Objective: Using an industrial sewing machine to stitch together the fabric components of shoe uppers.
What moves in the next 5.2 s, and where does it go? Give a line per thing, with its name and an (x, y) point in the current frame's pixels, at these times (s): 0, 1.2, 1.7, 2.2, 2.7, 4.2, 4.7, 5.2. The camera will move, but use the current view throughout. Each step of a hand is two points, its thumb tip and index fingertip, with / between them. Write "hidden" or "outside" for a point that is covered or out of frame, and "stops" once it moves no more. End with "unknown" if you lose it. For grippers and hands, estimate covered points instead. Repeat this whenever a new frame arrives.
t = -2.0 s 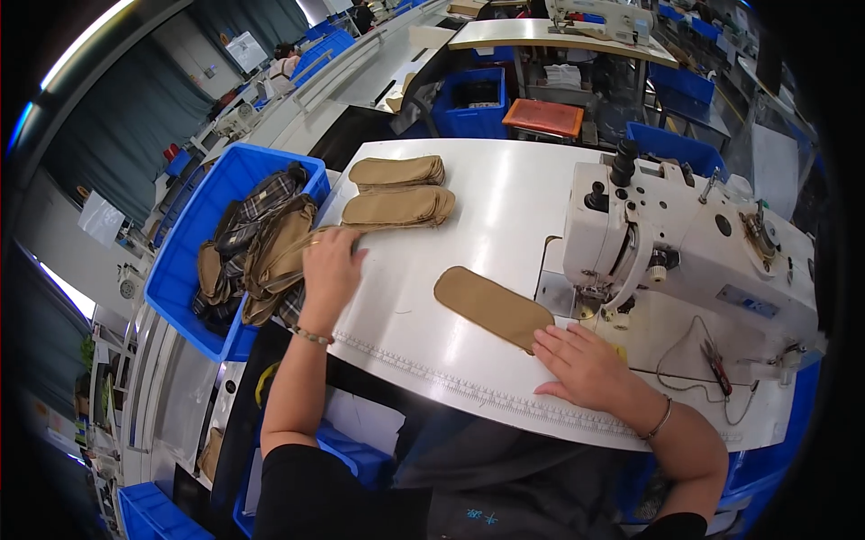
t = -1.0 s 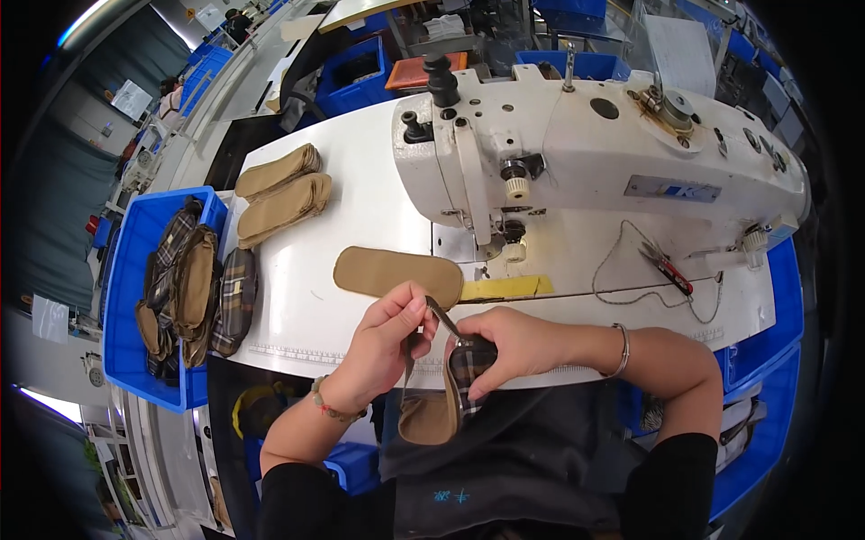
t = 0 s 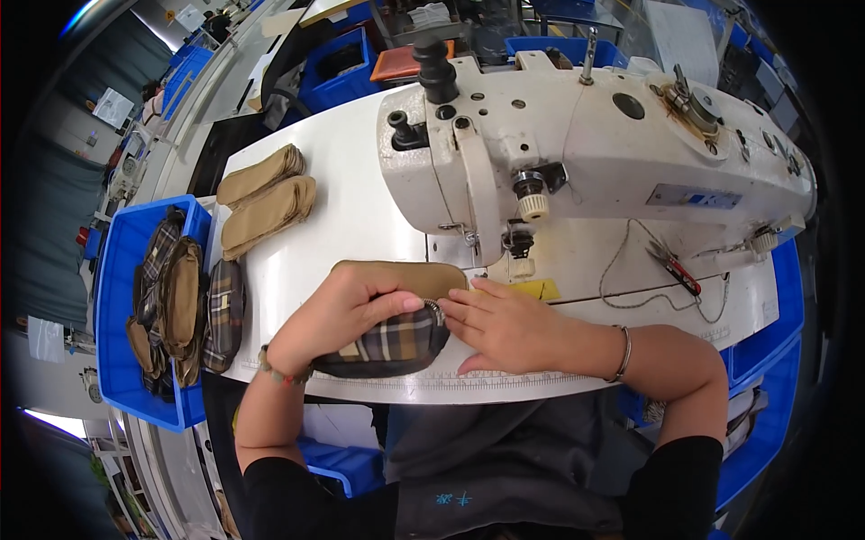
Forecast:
tan oval fabric panel: (408, 275) (473, 269) (474, 274) (456, 270) (354, 246) (356, 262) stops
dark plaid fabric upper: (385, 337) (409, 317) (408, 320) (390, 309) (412, 293) (421, 309) stops
left hand: (418, 298)/(407, 300) (463, 269)/(461, 281) (459, 283)/(453, 279) (440, 276)/(439, 270) (459, 269)/(461, 244) (474, 263)/(451, 247) (476, 264)/(456, 242) (475, 262)/(453, 249)
right hand: (463, 371)/(448, 318) (486, 312)/(479, 301) (484, 324)/(470, 306) (498, 322)/(484, 305) (491, 324)/(478, 303) (490, 323)/(480, 303) (492, 324)/(492, 313) (492, 326)/(489, 310)

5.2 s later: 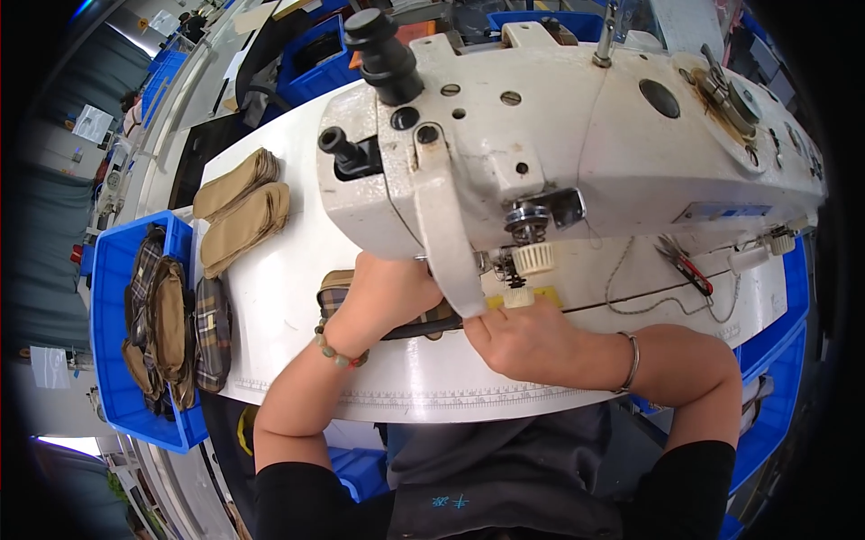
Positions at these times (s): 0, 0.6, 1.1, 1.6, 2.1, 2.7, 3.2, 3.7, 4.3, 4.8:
tan oval fabric panel: (335, 278) (338, 257) (339, 255) (331, 260) (343, 248) (367, 245) (367, 244) (337, 246) stops
dark plaid fabric upper: (414, 321) (407, 287) (409, 283) (392, 275) (358, 276) (355, 283) (355, 278) (339, 280) stops
left hand: (466, 268)/(441, 254) (442, 230)/(452, 204) unknown
right hand: (488, 335)/(483, 319) (481, 287)/(472, 275) (483, 279)/(476, 269) (479, 267)/(485, 265) (486, 266)/(494, 263) (486, 263)/(488, 258) (487, 271)/(480, 259) (485, 273)/(473, 265) (498, 307)/(479, 292) (490, 295)/(469, 276)

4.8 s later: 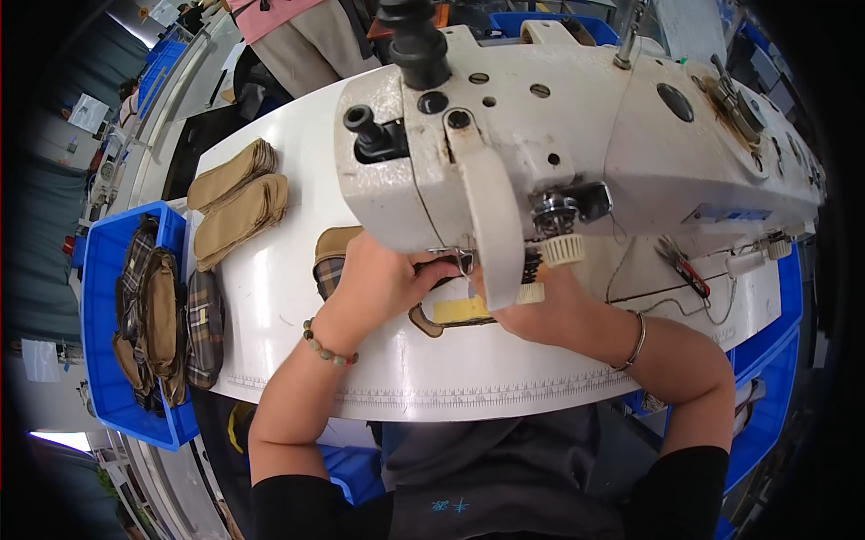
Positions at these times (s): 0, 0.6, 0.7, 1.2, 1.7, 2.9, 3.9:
tan oval fabric panel: (334, 242) (331, 263) (331, 267) hidden hidden (403, 347) hidden
dark plaid fabric upper: (333, 277) (330, 291) (330, 294) (400, 321) (414, 347) (436, 341) (440, 354)
left hand: (449, 273)/(454, 246) (452, 256)/(451, 227) (452, 254)/(450, 224) (447, 253)/(446, 226) (449, 263)/(435, 245) (438, 268)/(431, 249) (436, 301)/(469, 272)
right hand: (491, 292)/(472, 273) (494, 291)/(490, 285) (496, 289)/(494, 286) (490, 295)/(499, 291) (486, 326)/(460, 310) (472, 378)/(482, 356) (487, 352)/(479, 330)

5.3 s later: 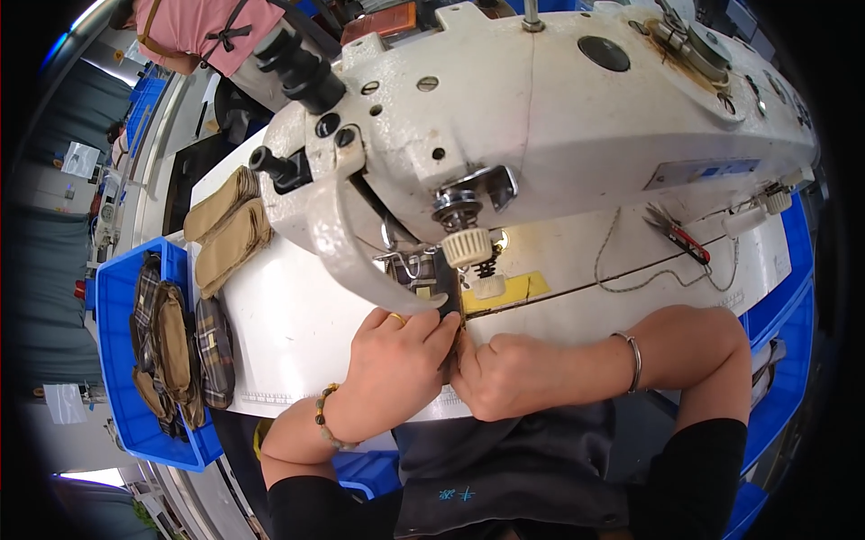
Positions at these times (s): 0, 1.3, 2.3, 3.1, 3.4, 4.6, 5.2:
dark plaid fabric upper: (432, 286) (444, 311) (446, 259) (442, 266) (444, 285) (435, 272) (432, 272)
left hand: (439, 356)/(457, 316) (436, 286)/(443, 266) (425, 274)/(430, 262) (435, 286)/(426, 289) (446, 293)/(446, 271) (429, 269)/(435, 254) (434, 259)/(435, 239)
right hand: (479, 378)/(479, 356) (470, 316)/(475, 310) (479, 274)/(490, 280) (477, 274)/(483, 274) (478, 280)/(479, 275) (484, 299)/(460, 271) (477, 293)/(460, 272)

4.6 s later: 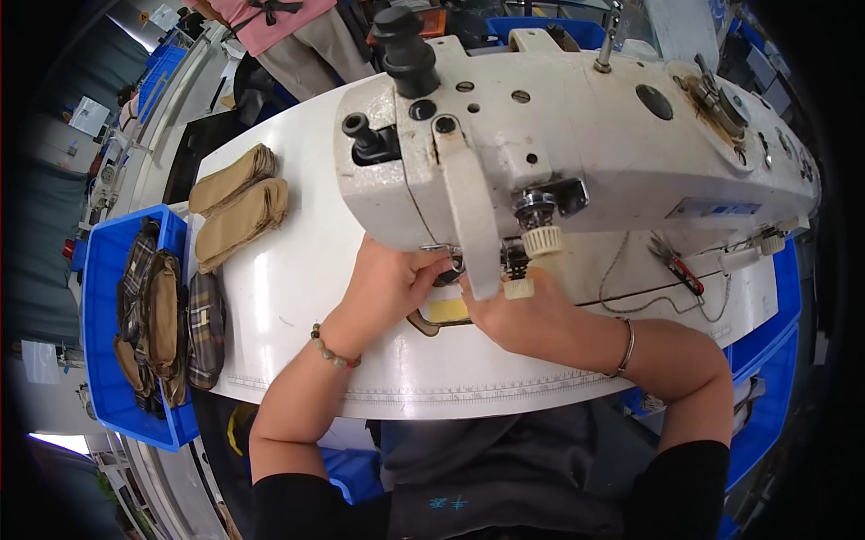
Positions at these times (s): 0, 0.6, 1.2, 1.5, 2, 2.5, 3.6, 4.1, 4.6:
dark plaid fabric upper: (445, 274) (443, 274) (437, 262) (435, 258) (424, 258) (452, 278) (450, 280) (450, 282) hidden
left hand: (440, 271)/(447, 257) (447, 261)/(451, 242) (409, 258)/(385, 243) (445, 268)/(435, 241) (441, 274)/(439, 267) (443, 278)/(450, 263) (442, 279)/(444, 264) (450, 284)/(448, 258) (430, 255)/(434, 238)
right hand: (488, 306)/(470, 276) (482, 300)/(468, 278) (473, 277)/(473, 274) (477, 276)/(474, 270) (475, 280)/(478, 276) (486, 294)/(480, 281) (483, 314)/(454, 284) (489, 302)/(475, 283) (487, 298)/(496, 296)

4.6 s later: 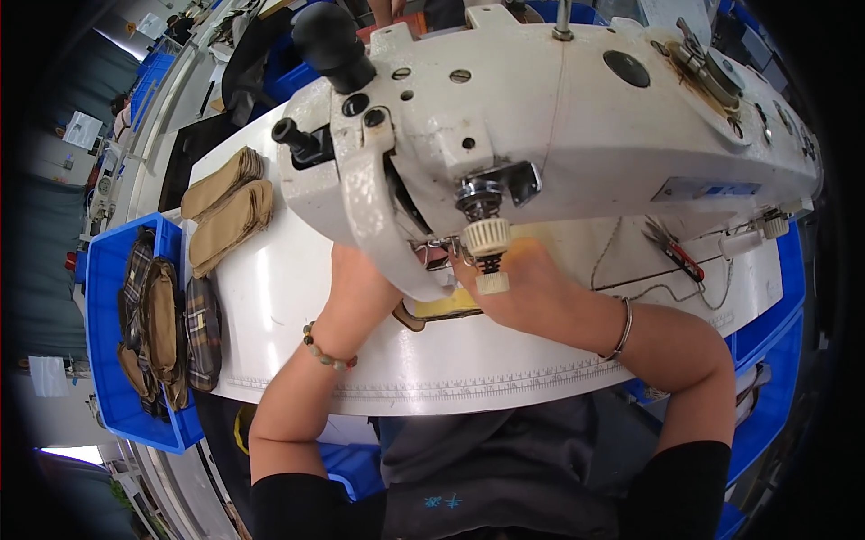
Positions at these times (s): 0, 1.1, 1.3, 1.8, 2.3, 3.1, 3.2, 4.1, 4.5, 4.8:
dark plaid fabric upper: hidden (318, 236) (319, 233) (320, 243) (319, 258) (323, 251) (324, 260) (339, 248) (339, 256) (338, 259)
left hand: (417, 248)/(421, 231) (430, 247)/(412, 233) (434, 239)/(417, 223) (437, 240)/(423, 218) (418, 254)/(405, 220) (418, 279)/(430, 259) (426, 279)/(434, 265) (421, 280)/(434, 262) (421, 286)/(439, 260) (423, 294)/(439, 269)
right hand: (476, 290)/(486, 288) (461, 297)/(451, 282) (462, 291)/(442, 273) (457, 292)/(455, 284) (464, 298)/(464, 291) (477, 295)/(448, 268) (475, 302)/(465, 289) (465, 280)/(460, 278) (475, 283)/(464, 272) (482, 297)/(461, 272)

